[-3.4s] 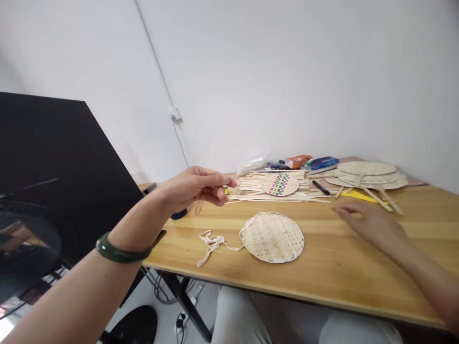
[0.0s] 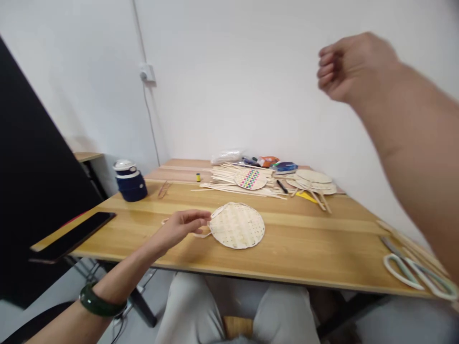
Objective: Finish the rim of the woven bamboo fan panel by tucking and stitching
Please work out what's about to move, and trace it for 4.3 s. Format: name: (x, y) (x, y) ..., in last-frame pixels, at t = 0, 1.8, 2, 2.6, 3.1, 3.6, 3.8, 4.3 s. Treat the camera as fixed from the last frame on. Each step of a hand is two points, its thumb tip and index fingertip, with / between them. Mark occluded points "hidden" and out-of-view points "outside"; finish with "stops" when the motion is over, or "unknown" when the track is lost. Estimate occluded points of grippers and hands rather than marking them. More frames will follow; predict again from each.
thin yellow sewing thread: hidden hidden hidden hidden (270, 236) (280, 228) (283, 228) (273, 238)
left hand: (211, 220)/(213, 216) (149, 133)/(153, 137) (152, 145)/(155, 149) (154, 137)/(158, 132) (165, 133)/(170, 136) (209, 199)/(207, 197) (213, 208)/(211, 205) (273, 237)/(276, 237)

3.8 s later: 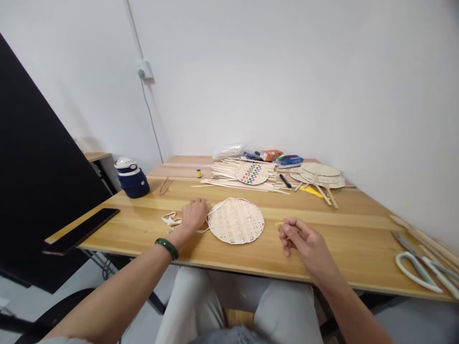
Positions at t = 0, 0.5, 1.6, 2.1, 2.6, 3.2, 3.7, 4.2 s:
thin yellow sewing thread: (278, 225) (265, 234) (247, 260) (247, 257) (246, 259) (241, 257) (245, 255) (236, 258)
left hand: (211, 204)/(209, 201) (263, 234)/(269, 233) (250, 250)/(254, 252) (245, 247)/(248, 251) (239, 240)/(244, 248) (232, 237)/(237, 244) (241, 259)/(241, 266) (228, 244)/(230, 256)
right hand: (281, 224)/(282, 229) (268, 234)/(268, 240) (247, 254)/(246, 262) (253, 248)/(249, 256) (255, 250)/(254, 257) (262, 244)/(258, 247) (258, 241)/(257, 243) (264, 244)/(260, 246)

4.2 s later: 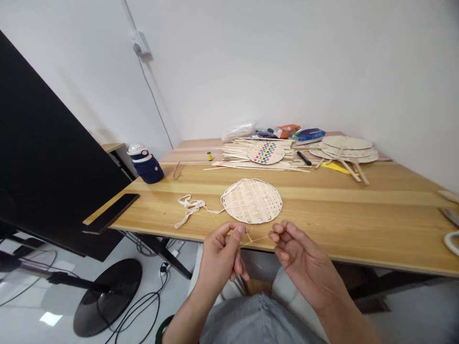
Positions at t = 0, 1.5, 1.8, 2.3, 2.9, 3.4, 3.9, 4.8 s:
thin yellow sewing thread: (257, 238) (313, 221) (267, 239) (255, 244) (240, 237) (226, 222) (231, 246) (234, 246)
left hand: (247, 225)/(249, 236) (217, 251)/(218, 242) (250, 239)/(257, 226) (256, 241)/(266, 235) (235, 220)/(237, 222) (222, 214)/(224, 217) (228, 222)/(229, 212) unknown
right hand: (288, 224)/(283, 226) (324, 216)/(315, 222) (269, 231)/(270, 241) (250, 243)/(254, 253) (243, 250)/(242, 261) (240, 259)/(241, 270) (243, 250)/(239, 246) (240, 247)/(233, 247)

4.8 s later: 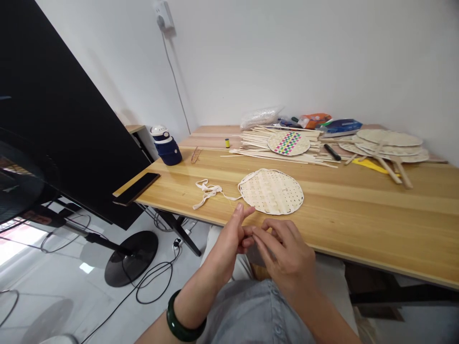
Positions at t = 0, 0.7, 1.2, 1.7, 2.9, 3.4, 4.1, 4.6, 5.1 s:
thin yellow sewing thread: (254, 232) (262, 231) (257, 234) (251, 239) (236, 238) hidden hidden (238, 236) (239, 234)
right hand: (260, 234)/(252, 233) (271, 236)/(272, 226) (259, 236)/(257, 246) (249, 238)/(251, 250) (236, 198)/(233, 201) (261, 258)/(260, 260) (242, 245)/(241, 240) (242, 243)/(239, 240) (243, 243)/(240, 247)

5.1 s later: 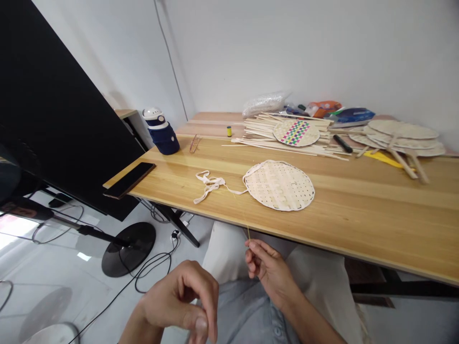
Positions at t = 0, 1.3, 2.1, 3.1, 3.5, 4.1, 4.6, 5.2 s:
thin yellow sewing thread: (248, 234) (261, 229) (262, 225) (259, 220) (261, 223) (259, 227) stops
left hand: (213, 325)/(218, 343) (254, 231)/(259, 225) (254, 232)/(263, 224) (257, 224)/(261, 220) (258, 226)/(265, 222) (256, 225)/(260, 227) (259, 225)/(264, 229) (262, 228)/(267, 232)
right hand: (251, 242)/(246, 246) (271, 228)/(263, 234) (270, 221)/(262, 225) (260, 216)/(257, 224) (262, 218)/(260, 226) (266, 225)/(261, 218) (264, 228)/(257, 219) (263, 224)/(262, 227)

